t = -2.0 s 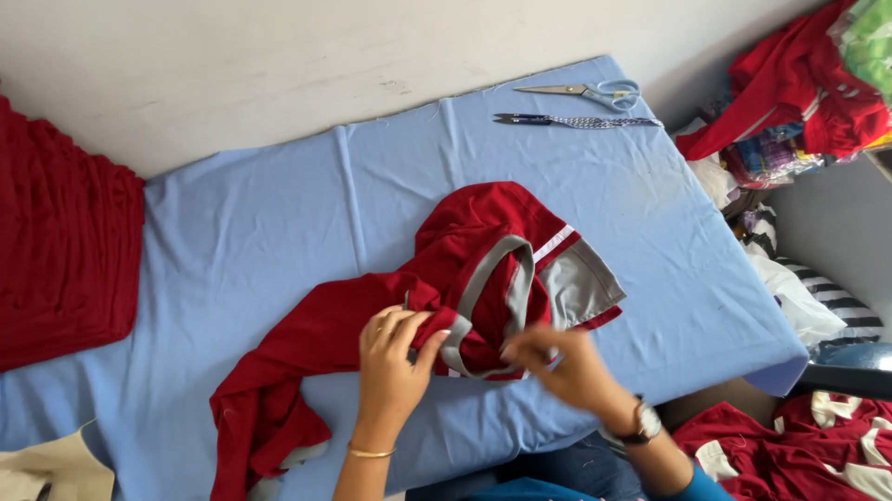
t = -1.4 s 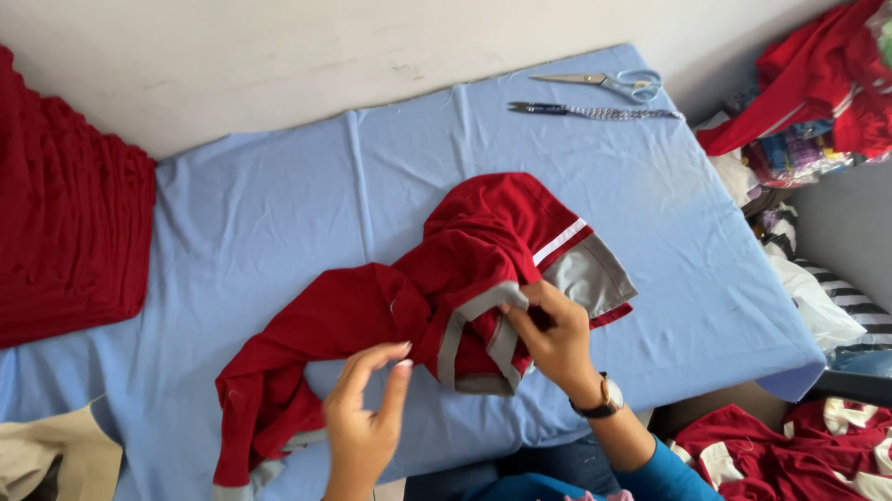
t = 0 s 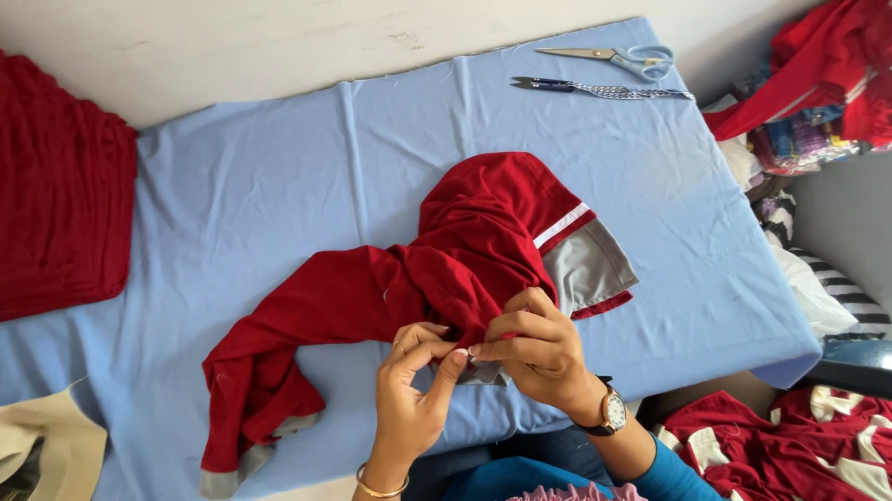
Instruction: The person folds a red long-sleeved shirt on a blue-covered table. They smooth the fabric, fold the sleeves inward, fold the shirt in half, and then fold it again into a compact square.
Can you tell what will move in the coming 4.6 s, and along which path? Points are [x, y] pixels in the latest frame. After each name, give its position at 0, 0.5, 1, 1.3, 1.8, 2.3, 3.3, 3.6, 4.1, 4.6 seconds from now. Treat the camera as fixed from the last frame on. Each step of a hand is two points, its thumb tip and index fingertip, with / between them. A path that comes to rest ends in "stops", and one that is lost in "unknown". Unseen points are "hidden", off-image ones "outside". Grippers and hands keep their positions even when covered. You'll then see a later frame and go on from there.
red long-sleeved shirt with grey trim: [446, 285] [436, 290] [424, 280] [427, 269] [408, 270] [410, 275] [416, 275] [417, 276] [414, 273] [408, 279]
dark thread snips with patterned lanyard: [546, 85] [546, 85] [546, 85] [540, 98] [541, 276] [495, 329] [490, 329] [495, 329] [508, 341] [606, 340]
left hand: [462, 351]/[464, 359] [458, 334]/[464, 332] [429, 313]/[440, 321] [415, 304]/[428, 313] [432, 317]/[439, 316] [439, 332]/[442, 328] [442, 333]/[453, 337] [443, 333]/[454, 336] [441, 335]/[454, 341] [440, 340]/[455, 346]
right hand: [488, 335]/[474, 352] [488, 310]/[491, 317] [545, 113]/[549, 78] [551, 110]/[559, 107] [565, 277]/[546, 265] [489, 343]/[494, 334] [484, 346]/[490, 334] [487, 344]/[497, 343] [474, 355]/[477, 312] [583, 328]/[597, 354]

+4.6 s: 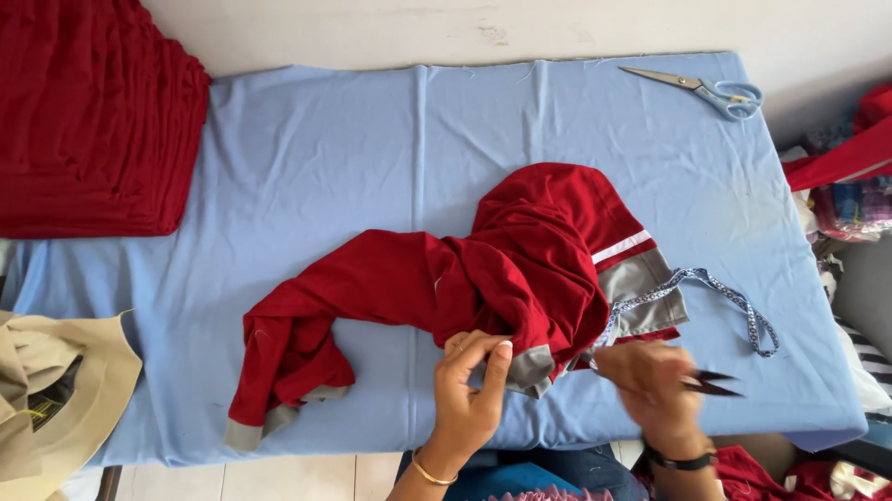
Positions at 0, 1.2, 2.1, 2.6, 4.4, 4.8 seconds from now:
red long-sleeved shirt with grey trim: [481, 278] [461, 294] [464, 295] [469, 292] [451, 314] [461, 321]
dark thread snips with patterned lanyard: [695, 383] [537, 356] [536, 356] [536, 358] outside [676, 93]
left hand: [506, 347]/[516, 355] [227, 356]/[238, 348] [273, 317]/[267, 307] [165, 431]/[162, 425] [289, 393]/[291, 360] [393, 424]/[372, 415]
right hand: [657, 364]/[659, 392] [510, 359]/[517, 320] [511, 357]/[523, 317] [513, 356]/[524, 316] outside [670, 100]/[682, 81]

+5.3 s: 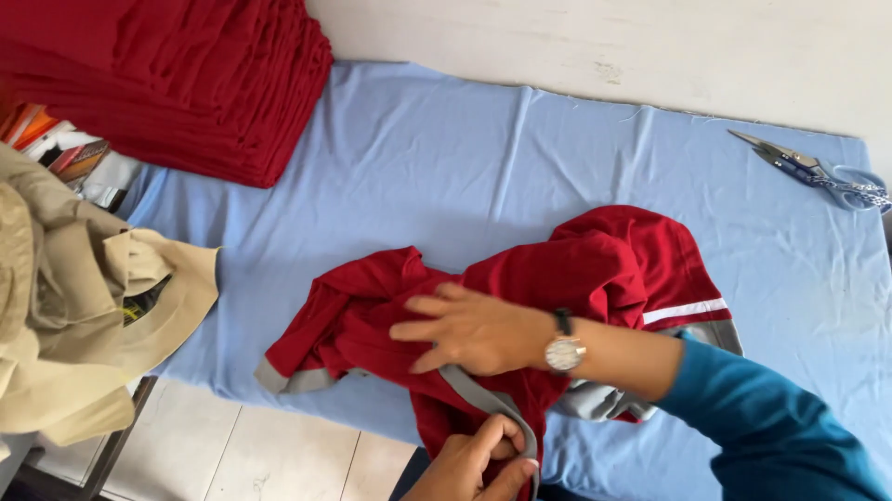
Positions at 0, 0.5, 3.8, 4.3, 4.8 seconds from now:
red long-sleeved shirt with grey trim: [516, 299] [553, 323] [458, 246] [487, 284] [551, 307]
left hand: [534, 469]/[515, 450] [420, 325]/[425, 321] unknown
right hand: [459, 346]/[417, 365] [768, 232]/[762, 249] [733, 252]/[677, 209] [690, 342]/[644, 308] [872, 270]/[827, 288]

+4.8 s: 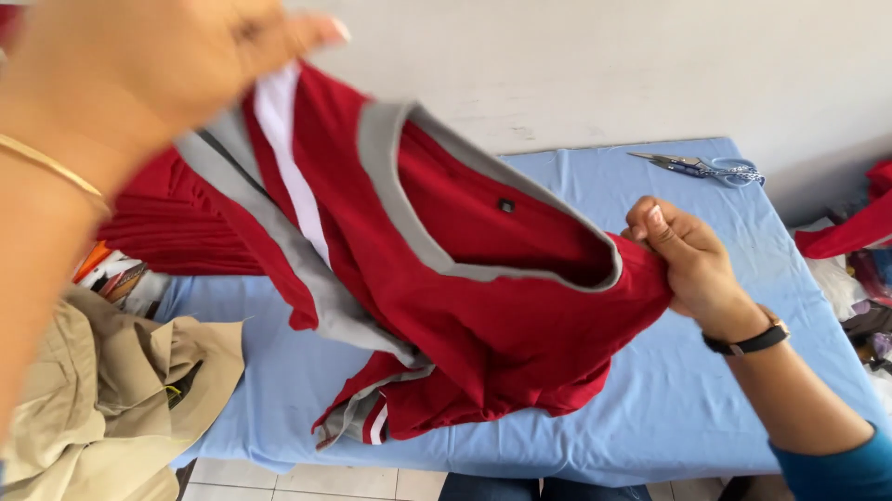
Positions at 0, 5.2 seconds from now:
red long-sleeved shirt with grey trim: [453, 306] [561, 339]
right hand: [643, 220]/[628, 241] [829, 335]/[840, 341]

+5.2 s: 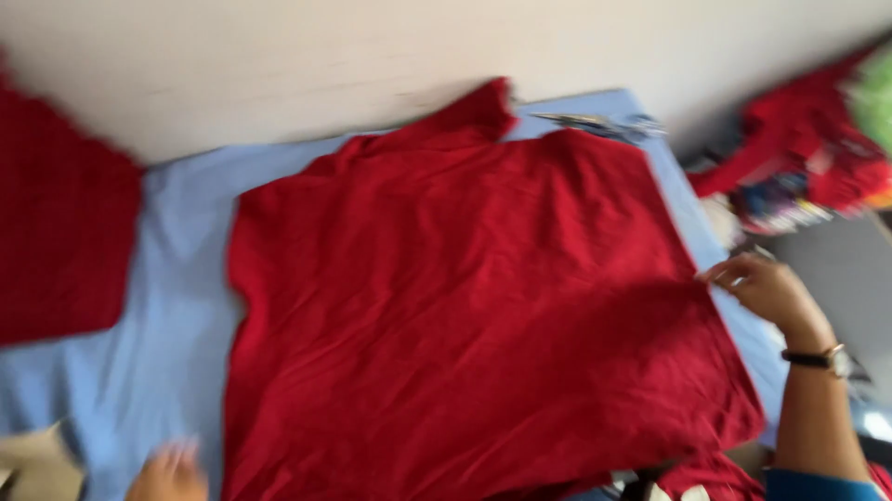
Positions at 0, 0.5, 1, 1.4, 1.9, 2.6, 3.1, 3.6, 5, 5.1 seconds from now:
red long-sleeved shirt with grey trim: [474, 313] [486, 298] [485, 307] [472, 300] [498, 283] [503, 297] [498, 298] [499, 293] [510, 325] [511, 331]
left hand: [211, 401]/[192, 395] [263, 230]/[262, 239] [239, 232]/[239, 226] [250, 230]/[236, 226] [258, 216]/[248, 218] [299, 298]/[287, 271] [287, 352]/[261, 324] [233, 354]/[227, 349] [351, 366]/[333, 330] [321, 390]/[306, 356]

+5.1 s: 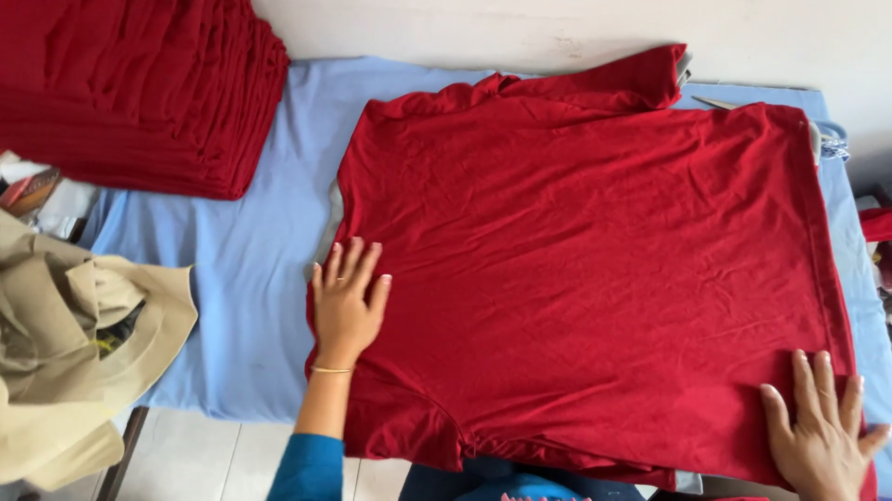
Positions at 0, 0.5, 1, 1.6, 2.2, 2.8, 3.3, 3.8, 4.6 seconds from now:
red long-sleeved shirt with grey trim: [578, 278] [573, 286] [570, 260] [565, 254] [564, 244] [547, 246] [551, 253] [566, 249] [572, 247]
left hand: [390, 279]/[384, 246] [332, 356]/[320, 319] [425, 428]/[413, 438] [385, 400]/[389, 416] [417, 424]/[417, 398] unknown
right hand: [765, 384]/[801, 349] [807, 436]/[834, 399] [843, 456]/[830, 415] unknown

